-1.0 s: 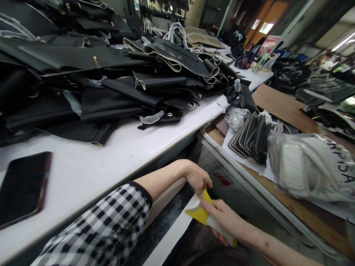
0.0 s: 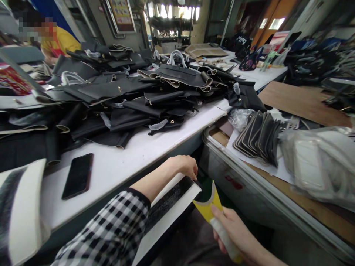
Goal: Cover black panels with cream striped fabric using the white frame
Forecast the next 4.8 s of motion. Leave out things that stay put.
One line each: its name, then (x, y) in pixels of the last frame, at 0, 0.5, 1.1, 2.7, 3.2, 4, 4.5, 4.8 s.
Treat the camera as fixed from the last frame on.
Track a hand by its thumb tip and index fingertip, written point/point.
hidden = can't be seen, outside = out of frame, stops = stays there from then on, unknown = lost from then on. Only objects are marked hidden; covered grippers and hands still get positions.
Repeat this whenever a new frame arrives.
yellow notched scraper with taped handle: (218, 222) (210, 210) (203, 204) hidden hidden (201, 172) (184, 160) (185, 161)
black panel with cream striped fabric: (161, 211) (162, 208) (163, 210) (166, 197) (168, 196) (163, 205) (166, 201) (165, 200)
left hand: (195, 181)/(196, 178) (198, 183)/(194, 177) (199, 185)/(192, 176) (175, 165)/(178, 176) (178, 165)/(180, 174) (180, 168)/(180, 168) (179, 168)/(179, 162) (179, 168)/(179, 168)
right hand: (209, 205)/(210, 221) (203, 194)/(205, 208) (197, 190)/(200, 206) unknown

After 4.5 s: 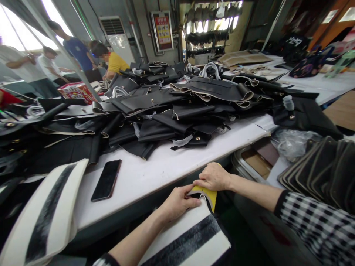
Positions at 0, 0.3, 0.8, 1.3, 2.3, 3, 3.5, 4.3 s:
yellow notched scraper with taped handle: (208, 191) (208, 192) (211, 194) (213, 198) (217, 199) (203, 195) (156, 228) (116, 239)
black panel with cream striped fabric: (180, 245) (180, 244) (180, 246) (177, 250) (167, 258) (177, 255) (168, 255) (161, 255)
left hand: (202, 203)/(201, 191) (201, 203)/(201, 202) (200, 201)/(196, 208) (201, 201)/(197, 207) (198, 202)/(200, 198) (190, 210)/(189, 208) (126, 241)/(135, 248) (113, 243)/(124, 239)
right hand: (195, 182)/(206, 183) (193, 184)/(205, 183) (193, 185)/(205, 186) (196, 186)/(208, 191) (212, 186)/(204, 190) (197, 201)/(198, 192) (141, 219)/(157, 217) (89, 255)/(111, 240)

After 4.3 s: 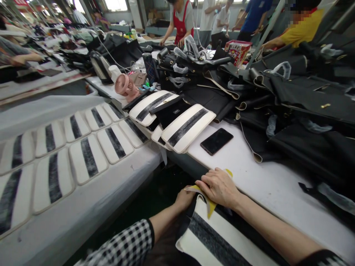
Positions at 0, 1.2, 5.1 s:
yellow notched scraper with taped handle: (214, 194) (211, 197) outside
left hand: (198, 186)/(198, 189) (199, 206)/(197, 207) unknown
right hand: (197, 182)/(206, 188) (195, 188)/(204, 192) (174, 257)/(164, 245)

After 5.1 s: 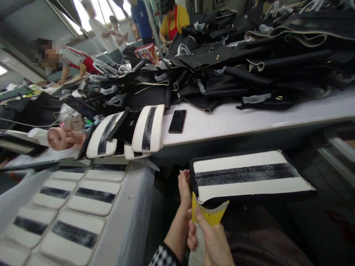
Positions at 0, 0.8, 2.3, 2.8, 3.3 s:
yellow notched scraper with taped handle: (204, 228) (215, 220) (229, 211) (230, 208) hidden
black panel with cream striped fabric: hidden (250, 171) (261, 174) (261, 173) (249, 175)
right hand: (196, 208)/(190, 214) (199, 201)/(196, 219) (218, 204)/(213, 230) (224, 212)/(220, 242) unknown

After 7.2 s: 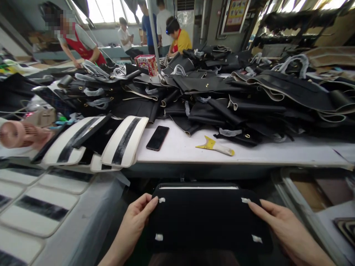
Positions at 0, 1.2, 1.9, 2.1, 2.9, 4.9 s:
black panel with cream striped fabric: (206, 222) (204, 209) (201, 206) (203, 211) (203, 208) (203, 215)
left hand: (157, 199)/(155, 209) (160, 189)/(160, 185) (163, 190)/(157, 187) (162, 189)/(159, 186) (160, 189)/(159, 185) (155, 222)/(147, 234)
right hand: (249, 204)/(240, 202) (240, 191)/(238, 184) (240, 188)/(237, 184) (241, 193)/(239, 187) unknown

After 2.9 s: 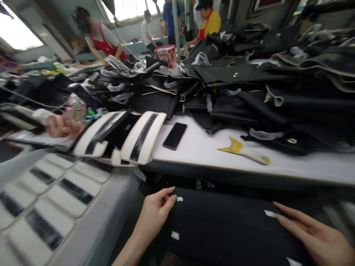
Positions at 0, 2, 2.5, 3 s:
black panel with cream striped fabric: (225, 228) (226, 239) (220, 235) (221, 234)
left hand: (174, 196)/(174, 190) (168, 234)/(160, 243) unknown

